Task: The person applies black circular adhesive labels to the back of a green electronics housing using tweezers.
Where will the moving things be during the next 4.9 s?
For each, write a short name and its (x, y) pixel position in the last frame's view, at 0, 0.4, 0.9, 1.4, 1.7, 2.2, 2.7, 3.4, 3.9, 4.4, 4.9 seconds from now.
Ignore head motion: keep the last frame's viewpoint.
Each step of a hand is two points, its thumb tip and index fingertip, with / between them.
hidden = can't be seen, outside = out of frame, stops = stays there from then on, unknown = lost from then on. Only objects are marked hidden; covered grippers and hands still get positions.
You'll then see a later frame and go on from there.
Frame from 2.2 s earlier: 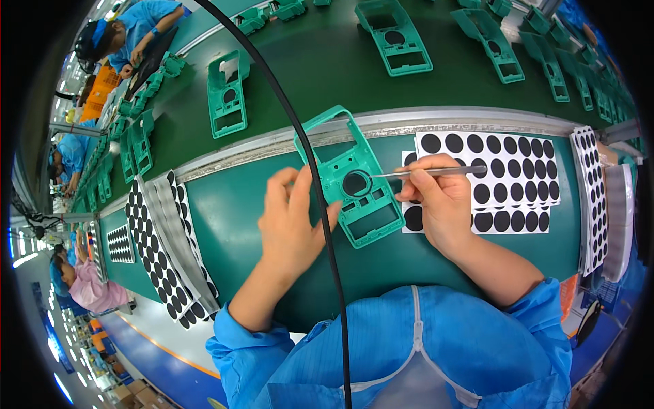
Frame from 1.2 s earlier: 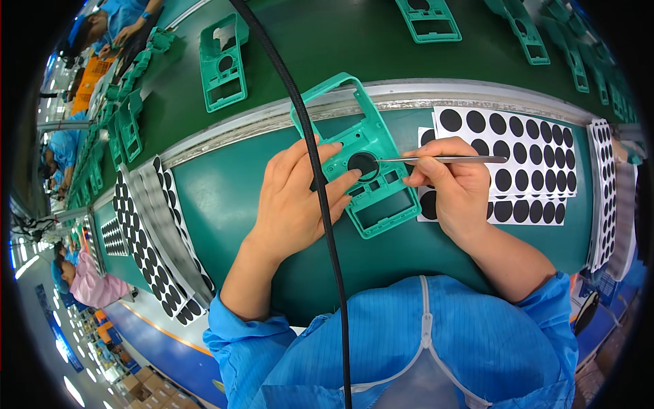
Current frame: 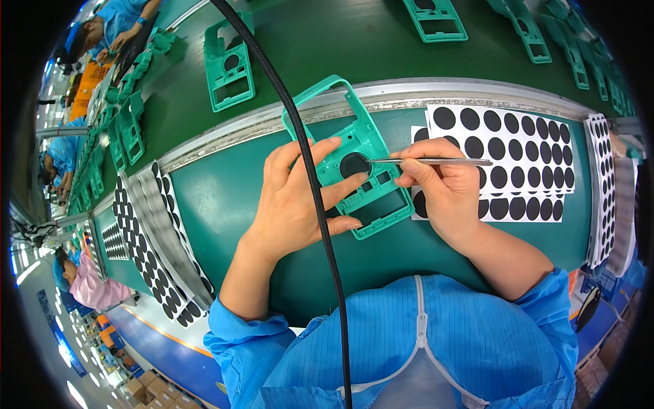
metal tweezers: (431, 162) (430, 165) (427, 181) (425, 195) (420, 195) (523, 174) (571, 148) (572, 141) (577, 142) (579, 148) (518, 122)
green plastic housing: (348, 157) (348, 158) (350, 158) (349, 160) (347, 161) (350, 157) outside outside stops
green plastic housing: (230, 62) (230, 62) (230, 62) (230, 62) (230, 62) (230, 62) (230, 62) (230, 62) (230, 62) (300, 9) (312, 113)
black adhesive ring: (355, 167) (355, 167) (356, 168) (356, 171) (354, 171) (355, 165) (380, 88) outside stops
black adhesive ring: hidden hidden hidden hidden hidden hidden hidden (546, 129) (555, 129) (551, 135) (445, 124)
left hand: (358, 226)/(356, 178) (360, 226)/(358, 175) (357, 226)/(361, 171) (354, 224)/(363, 169) (355, 224)/(362, 167) (327, 168)/(312, 130) (376, 8)/outside (528, 157)/(533, 129) (531, 155)/(537, 116) (299, 28)/(284, 4) (299, 146)/(280, 99)
right hand: (407, 163)/(400, 158) (402, 166)/(398, 159) (396, 176)/(394, 167) (395, 185)/(396, 176) (395, 185)/(391, 180) (504, 169)/(504, 161) (565, 138)/(561, 135) (563, 130)/(560, 131) (568, 136)/(566, 136) (577, 142)/(575, 141) (510, 118)/(506, 117)

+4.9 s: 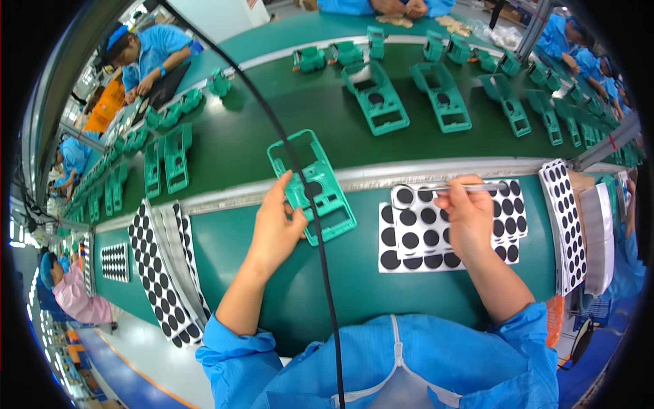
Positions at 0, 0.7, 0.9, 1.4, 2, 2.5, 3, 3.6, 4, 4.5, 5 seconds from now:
metal tweezers: (460, 187) (386, 222) (386, 222) (383, 222) (382, 222) (381, 222) (381, 223) (381, 224) (377, 238) (376, 243) (382, 251)
green plastic housing: (311, 188) (332, 225) (333, 224) (330, 225) (329, 225) (328, 224) stops
black adhesive ring: (404, 196) (327, 229) (326, 229) (324, 230) (324, 229) (325, 229) (325, 229) (324, 228) (322, 229) (317, 231) (323, 228)
left hand: (298, 212)/(287, 175) (313, 252)/(310, 225) (314, 252)/(311, 227) (311, 254)/(314, 234) (312, 254)/(320, 240) (316, 255)/(329, 240) (319, 255)/(330, 238) (322, 255)/(334, 233) (318, 255)/(333, 232) (319, 254)/(332, 229) (313, 247)/(311, 216)
right hand: (453, 185)/(450, 185) (373, 224)/(371, 219) (372, 223)/(371, 219) (369, 225)/(367, 219) (367, 225)/(366, 219) (365, 226)/(363, 220) (364, 227)/(362, 220) (362, 226)/(359, 221) (357, 237)/(356, 228) (357, 240)/(357, 235) (356, 244)/(353, 239)

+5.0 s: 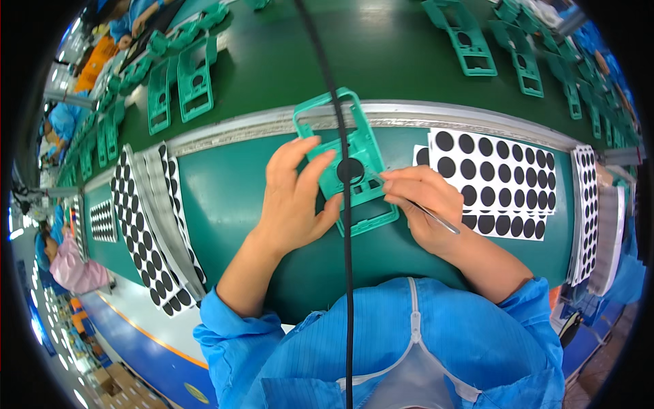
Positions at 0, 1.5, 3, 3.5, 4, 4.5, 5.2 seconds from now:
metal tweezers: (421, 208) (533, 187) (555, 183) (557, 185) (564, 190) (571, 170) (413, 180)
green plastic housing: (345, 164) (298, 43) (409, 28) stops
green plastic housing: (196, 80) (196, 80) (196, 80) (196, 80) (196, 80) (247, 67) (319, 177)
black adhesive ring: (349, 171) (299, 44) (408, 28) stops
black adhesive ring: hidden hidden (534, 176) (535, 177) (542, 182) (535, 151) (338, 195)
left hand: (329, 194)/(332, 155) (286, 54)/(281, 29) (510, 199)/(525, 178) (513, 194)/(525, 177) (505, 153)/(511, 115) (228, 78)/(215, 60) (306, 225)/(287, 184)
right hand: (388, 195)/(388, 188) (509, 181)/(506, 170) (545, 174)/(542, 176) (548, 179)/(546, 181) (564, 187)/(564, 190) (567, 167)/(564, 165) (402, 177)/(397, 172)

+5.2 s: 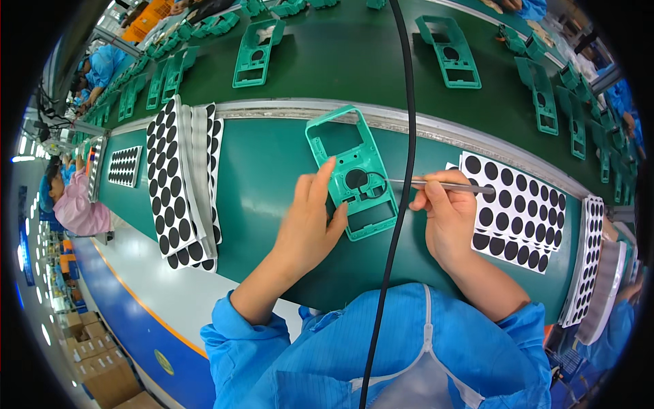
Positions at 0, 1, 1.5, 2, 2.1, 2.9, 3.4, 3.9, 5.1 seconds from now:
metal tweezers: (441, 185) (421, 181) stops
black adhesive ring: (373, 185) (356, 181) stops
right hand: (432, 180)/(429, 176) (406, 180)/(404, 174) (407, 179)/(405, 173) (408, 180)/(407, 173) (408, 181)/(406, 173) (403, 183)/(400, 175) stops

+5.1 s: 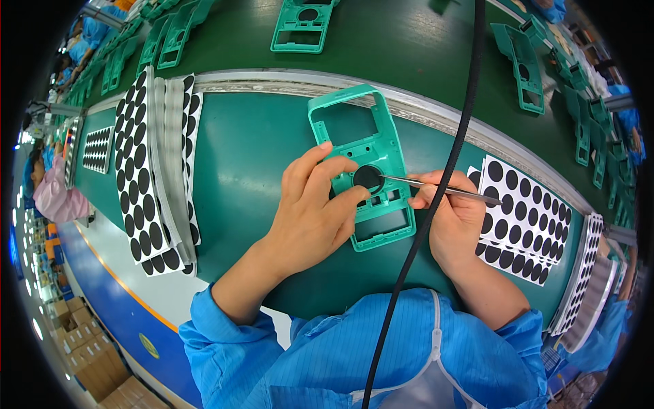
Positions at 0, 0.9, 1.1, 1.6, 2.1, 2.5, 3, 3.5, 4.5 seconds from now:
metal tweezers: (442, 188) (444, 191) (443, 192) (440, 202) (436, 212) (434, 216) (431, 221) (428, 224) (401, 224)
left hand: (341, 205)/(362, 196) (348, 207)/(373, 187) (353, 211)/(373, 188) (355, 217)/(374, 185) (356, 216)/(375, 182) unknown
right hand: (425, 188)/(422, 178) (424, 190)/(423, 178) (422, 191)/(422, 179) (413, 197)/(415, 184) (406, 204)/(406, 191) unknown

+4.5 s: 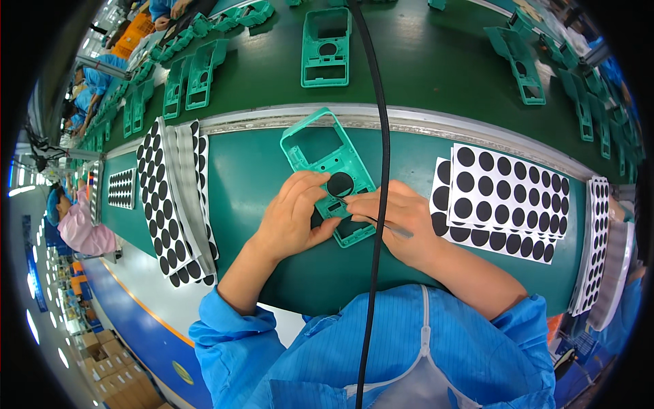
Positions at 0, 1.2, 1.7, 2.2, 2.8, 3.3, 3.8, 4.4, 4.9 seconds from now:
metal tweezers: (378, 221) (561, 207) (567, 215) (570, 220) (572, 221) (581, 227) (577, 194) (450, 179) (446, 187)
green plastic housing: (333, 178) (471, 50) stops
green plastic housing: (326, 48) (326, 48) (326, 48) (326, 48) (326, 48) (326, 48) (371, 65) (369, 176) (372, 179)
black adhesive ring: (340, 185) (472, 51) stops
black adhesive ring: hidden hidden (546, 222) (546, 222) (549, 224) (556, 211) (540, 174) (379, 181) (377, 186)
left hand: (333, 217)/(326, 191) (487, 151)/(502, 125) (514, 244)/(532, 218) (515, 243)/(532, 219) (517, 244)/(533, 219) (510, 166)/(518, 133) (353, 67)/(353, 42) (351, 207)/(342, 164) (366, 226)/(353, 189)
right hand: (366, 215)/(354, 208) (557, 200)/(552, 199) (563, 209)/(559, 211) (560, 215)/(558, 217) (565, 218)/(563, 219) (583, 226)/(581, 225) (575, 190)/(573, 187) (438, 176)/(434, 172) (435, 185)/(431, 179)

